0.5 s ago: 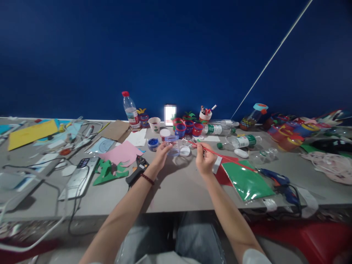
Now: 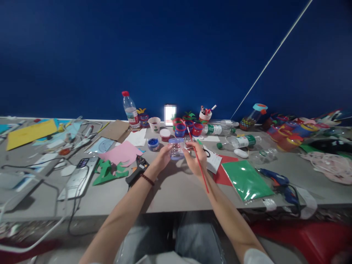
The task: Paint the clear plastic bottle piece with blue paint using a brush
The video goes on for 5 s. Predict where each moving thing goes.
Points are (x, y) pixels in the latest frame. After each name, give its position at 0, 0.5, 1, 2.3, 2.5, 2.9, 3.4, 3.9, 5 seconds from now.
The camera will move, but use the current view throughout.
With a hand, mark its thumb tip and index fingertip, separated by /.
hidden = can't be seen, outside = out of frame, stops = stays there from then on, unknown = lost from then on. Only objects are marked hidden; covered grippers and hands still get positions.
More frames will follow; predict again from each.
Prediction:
red long-handled paintbrush: (198, 159) (200, 159) (211, 150) (215, 154) (213, 159) (209, 164) (209, 165) (213, 162) (203, 170)
left hand: (173, 145)/(178, 145) (177, 148)/(179, 144) (174, 144)/(174, 142) (175, 145)/(172, 143) (177, 146)/(170, 145) stops
right hand: (185, 149)/(187, 144) (193, 148)/(188, 144) (203, 143)/(195, 142) (200, 146)/(193, 148) (196, 149)/(190, 150) (191, 152)/(185, 153) (190, 153)/(183, 153) (195, 149)/(190, 149) (186, 156)/(180, 155)

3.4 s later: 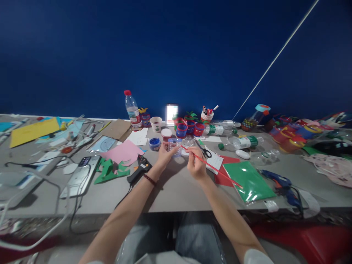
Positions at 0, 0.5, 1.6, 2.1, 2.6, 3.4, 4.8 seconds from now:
red long-handled paintbrush: (211, 166) (215, 162) (204, 170) (212, 166) (214, 165) (205, 171) (203, 172)
right hand: (192, 153)/(185, 153) (197, 149)/(191, 149) (188, 156)/(182, 154) (195, 152)/(189, 152) (196, 151)/(190, 150) (188, 157)/(182, 155) (187, 157)/(181, 156)

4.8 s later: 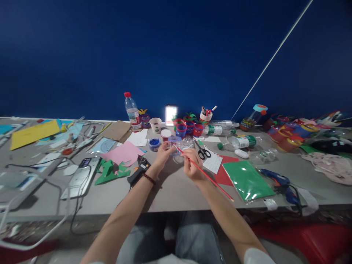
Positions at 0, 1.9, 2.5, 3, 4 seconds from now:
red long-handled paintbrush: (202, 172) (263, 144) (219, 145) (219, 145) (215, 160)
right hand: (186, 157)/(180, 156) (258, 143)/(240, 141) (202, 140)/(200, 142) (200, 140)/(198, 142) (195, 149)/(191, 150)

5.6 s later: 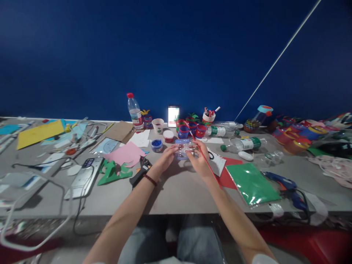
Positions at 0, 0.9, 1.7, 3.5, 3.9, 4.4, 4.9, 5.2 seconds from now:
red long-handled paintbrush: (202, 154) (217, 155) (222, 144) (158, 114) (162, 112) (160, 112) (158, 112) (157, 111)
right hand: (187, 151)/(192, 143) (200, 146)/(194, 147) (202, 135)/(204, 138) (155, 117)/(155, 120) (158, 118)/(159, 119) (156, 117)/(157, 119) stops

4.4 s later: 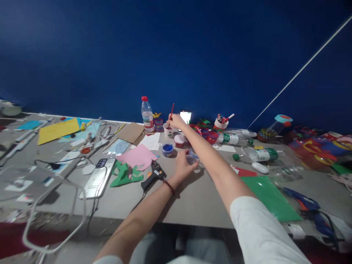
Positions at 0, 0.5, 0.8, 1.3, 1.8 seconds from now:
red long-handled paintbrush: (172, 115) (170, 116) (169, 114) (171, 113) (189, 112)
right hand: (168, 121)/(168, 122) (167, 121)/(167, 121) (166, 121)/(167, 121) (167, 119)/(167, 121) (182, 117)/(181, 119)

